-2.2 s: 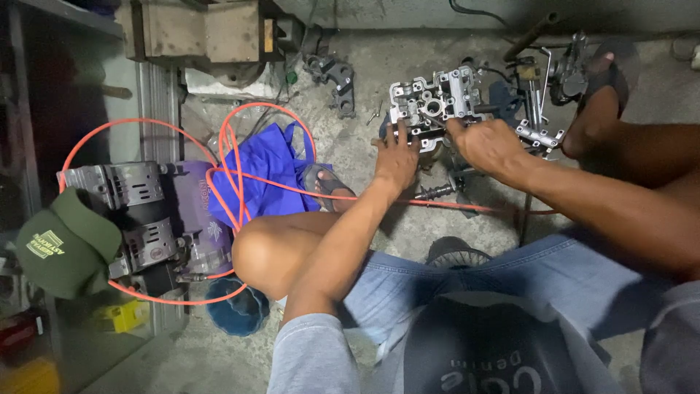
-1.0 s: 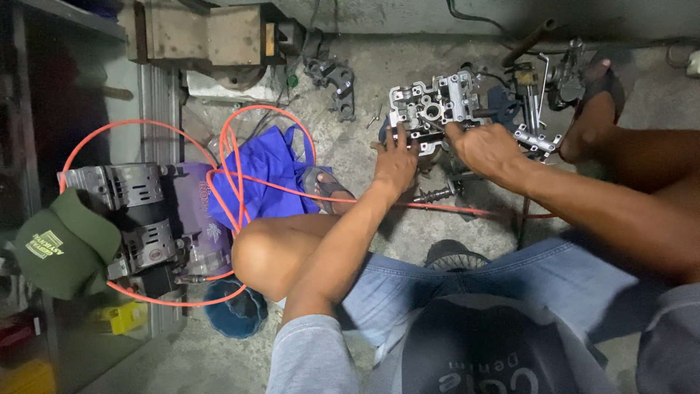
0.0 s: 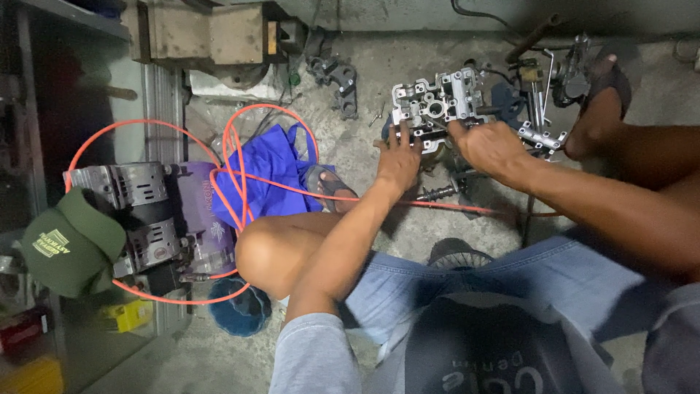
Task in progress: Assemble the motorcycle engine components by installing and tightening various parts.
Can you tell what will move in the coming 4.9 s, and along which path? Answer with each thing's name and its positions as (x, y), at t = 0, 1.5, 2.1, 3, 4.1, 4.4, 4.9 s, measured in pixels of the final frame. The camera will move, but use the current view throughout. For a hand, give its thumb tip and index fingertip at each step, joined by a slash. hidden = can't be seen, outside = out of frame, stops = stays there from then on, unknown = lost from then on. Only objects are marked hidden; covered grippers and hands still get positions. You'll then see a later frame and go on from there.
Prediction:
pneumatic die grinder: (453, 131) (454, 130) (454, 131) (454, 130) (453, 129) (449, 141) (448, 155)
left hand: (409, 166)/(417, 142) (412, 168)/(417, 144) (410, 164)/(418, 144) (409, 166)/(417, 142) (411, 171)/(418, 145) (436, 123)/(441, 131) (433, 126)/(434, 130)
right hand: (468, 144)/(463, 138) (471, 143)/(465, 138) (473, 143)/(465, 137) (471, 144)/(466, 136) (474, 142)/(468, 137) (461, 151)/(452, 140) (448, 175)/(466, 168)

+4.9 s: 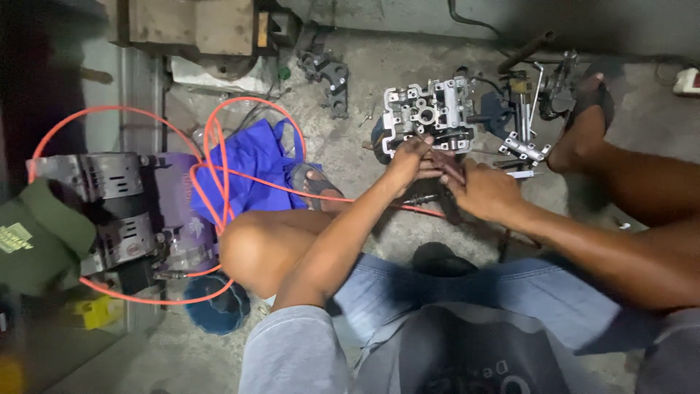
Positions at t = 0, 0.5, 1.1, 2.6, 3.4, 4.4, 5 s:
pneumatic die grinder: (446, 166) (443, 160) (442, 155) stops
left hand: (433, 136)/(433, 139) (432, 133)/(421, 128) stops

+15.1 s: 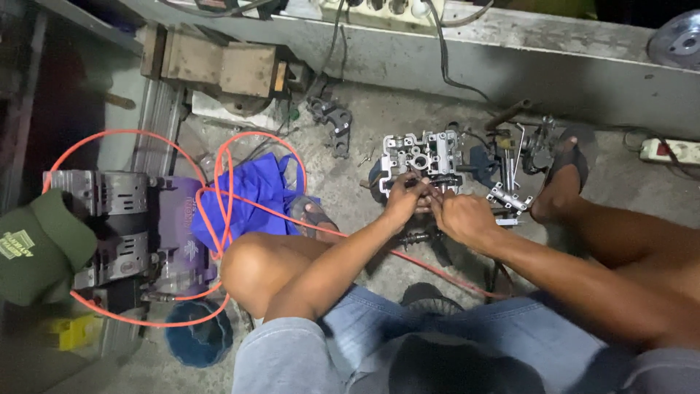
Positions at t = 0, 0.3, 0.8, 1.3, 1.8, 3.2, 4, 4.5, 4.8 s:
pneumatic die grinder: (435, 194) (435, 192) (435, 192) (434, 191) (435, 192) (435, 192) (443, 186) (441, 183) (440, 180)
left hand: (428, 178)/(418, 175) (430, 176)/(418, 173) (430, 176)/(421, 173) (430, 175)/(420, 172) (428, 175)/(421, 173) (429, 177)/(422, 175) (425, 193)/(415, 186) stops
right hand: (434, 208)/(450, 207) (433, 205)/(450, 207) (432, 207)/(449, 208) (431, 205)/(448, 201) (431, 205)/(448, 202) (432, 205)/(448, 201) (441, 196)/(455, 197) stops

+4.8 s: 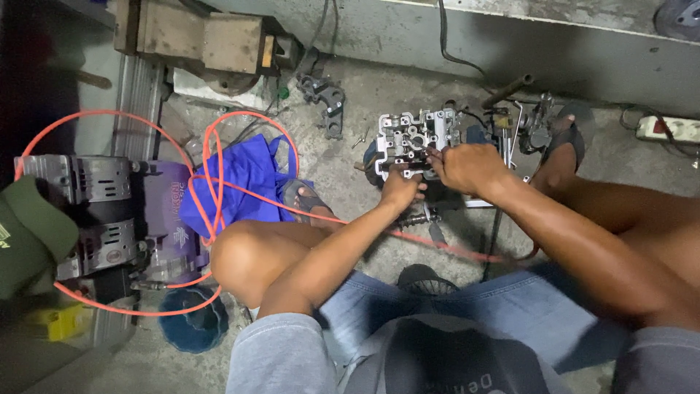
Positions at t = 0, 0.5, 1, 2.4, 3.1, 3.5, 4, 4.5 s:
pneumatic die grinder: (435, 156) (434, 159) (429, 179) stops
left hand: (421, 176)/(409, 168) (420, 175)/(409, 166) (427, 164)/(409, 152) stops
right hand: (436, 168)/(452, 174) (435, 171)/(451, 169) (445, 200)/(448, 183) stops

